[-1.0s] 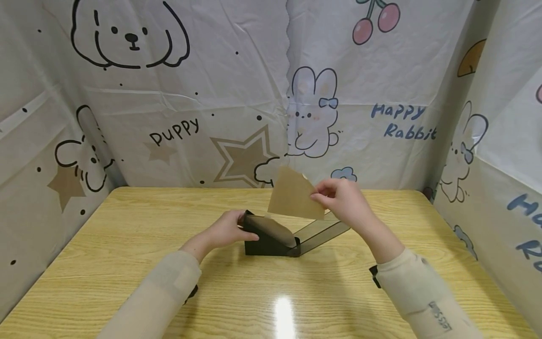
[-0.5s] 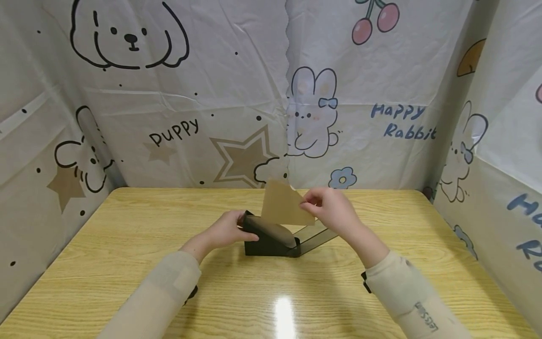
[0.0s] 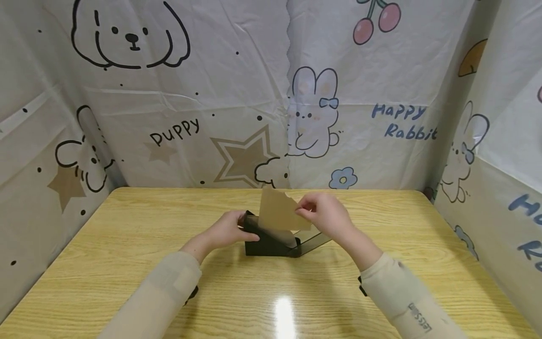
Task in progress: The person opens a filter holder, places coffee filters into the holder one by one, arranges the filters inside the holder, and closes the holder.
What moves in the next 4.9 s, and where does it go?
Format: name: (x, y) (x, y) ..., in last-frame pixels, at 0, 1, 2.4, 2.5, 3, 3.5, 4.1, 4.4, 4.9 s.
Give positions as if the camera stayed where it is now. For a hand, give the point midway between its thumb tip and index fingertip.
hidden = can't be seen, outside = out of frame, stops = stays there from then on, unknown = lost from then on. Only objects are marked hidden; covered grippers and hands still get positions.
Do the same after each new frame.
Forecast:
brown paper coffee filter: (280, 211) (273, 223) (269, 228) (269, 228) (269, 227) hidden hidden hidden hidden
right hand: (289, 211) (280, 222) (274, 233) (274, 233) (277, 232) (310, 209) (319, 217) (310, 213) (292, 212)

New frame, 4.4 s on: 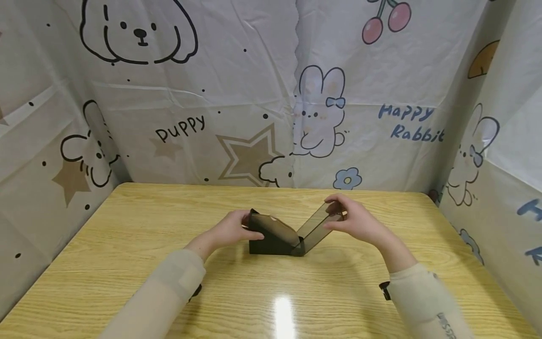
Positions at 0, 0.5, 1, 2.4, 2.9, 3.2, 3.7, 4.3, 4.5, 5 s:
black filter holder with translucent hinged lid: (275, 240) (275, 239) (276, 239) (275, 238) (275, 238) (275, 238) (274, 238) (273, 237) (274, 237) (282, 230)
left hand: (257, 230) (258, 230) (258, 229) (258, 229) (258, 229) (259, 228) (259, 228) (259, 230) (260, 230) (267, 224)
right hand: (316, 212) (297, 212) (283, 218) (272, 223) (270, 224) (269, 225) (268, 226) (269, 229) (270, 229) (279, 221)

